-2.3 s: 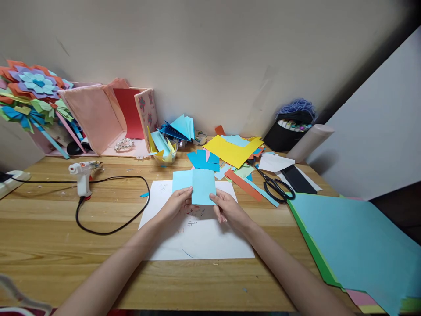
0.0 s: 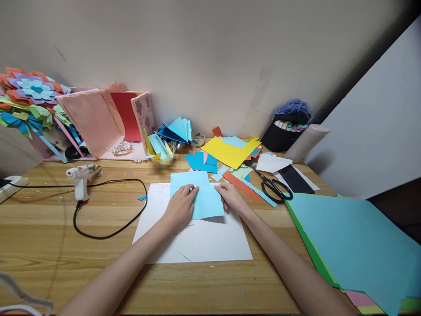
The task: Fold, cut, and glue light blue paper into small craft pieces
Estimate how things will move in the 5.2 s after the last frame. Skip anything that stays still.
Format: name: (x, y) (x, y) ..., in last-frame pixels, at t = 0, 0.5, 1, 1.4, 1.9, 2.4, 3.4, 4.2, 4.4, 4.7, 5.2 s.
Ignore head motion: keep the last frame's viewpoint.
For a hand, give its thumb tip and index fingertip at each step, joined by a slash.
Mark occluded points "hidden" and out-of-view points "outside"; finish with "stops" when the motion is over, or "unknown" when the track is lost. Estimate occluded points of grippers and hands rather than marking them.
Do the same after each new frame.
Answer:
light blue paper piece: (205, 201) (204, 200) (205, 201) (204, 201) (205, 195) (206, 195) (196, 189) (234, 179) stops
light blue paper piece: (188, 180) (188, 180) (188, 180) (188, 180) (188, 180) (188, 180) (183, 182) (196, 182) (197, 185) (197, 189) (193, 191)
left hand: (190, 202)/(200, 188) (192, 201)/(199, 188) (191, 202)/(200, 187) (190, 202)/(199, 188) (197, 203)/(198, 188) (197, 203)/(198, 187) (189, 192)/(190, 194) (186, 184)/(181, 168) (187, 185)/(184, 176) (191, 189)/(193, 188) (192, 194)/(195, 194)
right hand: (214, 186)/(219, 194) (215, 190)/(219, 198) (214, 193)/(223, 199) (215, 197)/(222, 203) (213, 190)/(219, 197) (213, 199)/(218, 203) (204, 196)/(206, 194) (219, 186)/(220, 179) (219, 184)/(219, 186) (216, 191)/(213, 188) (203, 202)/(195, 200)

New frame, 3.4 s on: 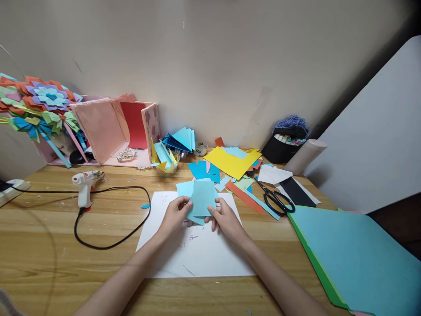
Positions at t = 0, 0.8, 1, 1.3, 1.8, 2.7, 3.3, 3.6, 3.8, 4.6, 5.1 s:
light blue paper piece: (203, 198) (241, 190) stops
light blue paper piece: (187, 191) (201, 191) (201, 195) (202, 198) (198, 201) (208, 214) stops
left hand: (194, 202)/(195, 203) (191, 193)/(187, 177) (193, 194)/(189, 185) (196, 199)/(197, 197) (198, 203)/(201, 204) (203, 207)/(208, 210) (204, 206)/(206, 215) (205, 206)/(210, 210) (205, 206)/(210, 210) (200, 209)/(201, 214) (202, 208)/(204, 216)
right hand: (209, 206)/(210, 204) (224, 196)/(225, 189) (224, 194)/(224, 196) (221, 202)/(218, 198) (209, 213)/(200, 210) (214, 205)/(213, 211) (216, 205)/(212, 212) (217, 205)/(212, 213) (217, 206)/(212, 214) (212, 202)/(213, 210) (217, 196)/(218, 209)

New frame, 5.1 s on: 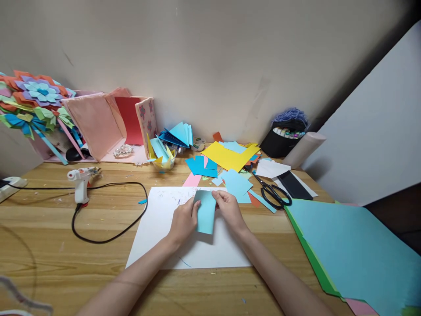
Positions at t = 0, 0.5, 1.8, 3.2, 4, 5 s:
light blue paper piece: (205, 211) (201, 209) (195, 199) (199, 192) (201, 208) (203, 209)
left hand: (198, 202)/(200, 210) (196, 200)/(195, 211) (199, 201)/(197, 196) (190, 190)/(194, 201) (186, 207)/(186, 193) (193, 208)/(201, 194)
right hand: (212, 191)/(214, 203) (206, 198)/(211, 207) (200, 206)/(201, 209) (207, 198)/(202, 193) (212, 199)/(211, 199) (216, 197)/(222, 205)

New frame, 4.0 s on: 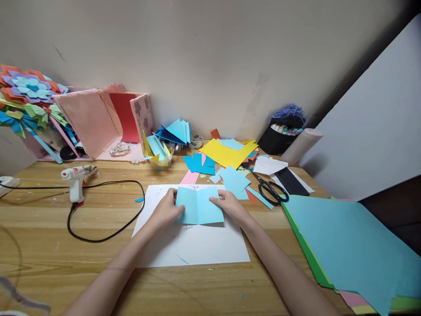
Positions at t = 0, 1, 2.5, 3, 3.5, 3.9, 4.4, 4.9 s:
light blue paper piece: (199, 205) (201, 206) (209, 201) (225, 197) (200, 191) (202, 195) (207, 207) (198, 207)
left hand: (183, 204)/(184, 191) (191, 206)/(198, 192) (196, 207)/(198, 191) (200, 208)/(201, 193) (194, 197)/(195, 188) (198, 198)/(201, 201) (204, 204)/(201, 211) (200, 202)/(199, 206)
right hand: (210, 196)/(209, 196) (214, 194)/(219, 203) (212, 203)/(217, 206) (226, 204)/(224, 201) (217, 189)/(218, 188) (220, 191)/(219, 192) (213, 197)/(212, 188) (207, 209)/(194, 198)

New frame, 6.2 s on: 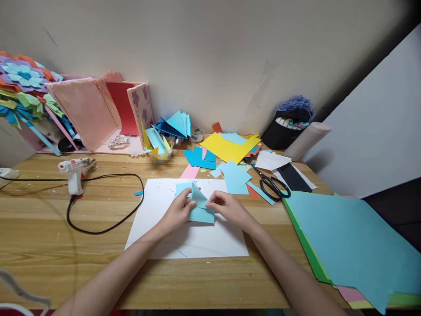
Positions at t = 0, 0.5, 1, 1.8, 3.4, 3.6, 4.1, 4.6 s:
light blue paper piece: (201, 206) (204, 224) (204, 220) (201, 222) (206, 190) (206, 191) (210, 198) (210, 184)
left hand: (201, 201)/(201, 193) (202, 212)/(197, 215) (205, 205)/(200, 213) (203, 208)/(194, 214) (217, 264)/(231, 256) unknown
right hand: (206, 204)/(209, 206) (205, 201)/(209, 205) (205, 197)/(210, 203) (204, 198)/(211, 205) (212, 181)/(216, 191) (212, 181)/(216, 191) (210, 183)/(211, 190) (216, 178)/(215, 185)

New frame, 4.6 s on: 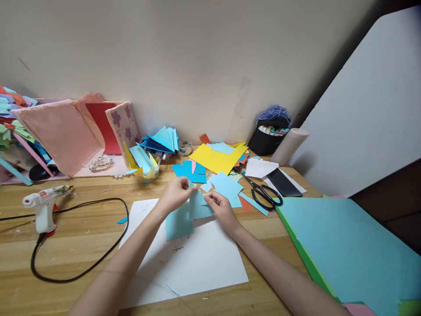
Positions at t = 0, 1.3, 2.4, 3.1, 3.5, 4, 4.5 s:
light blue paper piece: (200, 203) (201, 197) (234, 192) (203, 183) (194, 176) (199, 175) (201, 177)
black scissors: (261, 194) (261, 194) (261, 194) (254, 191) (238, 191) (216, 211) (216, 212)
left hand: (197, 187)/(190, 193) (196, 187)/(196, 190) (197, 180)/(194, 187) (202, 187)/(200, 195) (193, 181)/(191, 188) (198, 177)/(196, 186) (199, 179)/(201, 181)
right hand: (206, 196)/(206, 203) (210, 189)/(207, 189) (240, 180)/(239, 183) (260, 198)/(263, 194) (244, 180)/(231, 192) (221, 201)/(204, 217) (221, 201)/(204, 217)

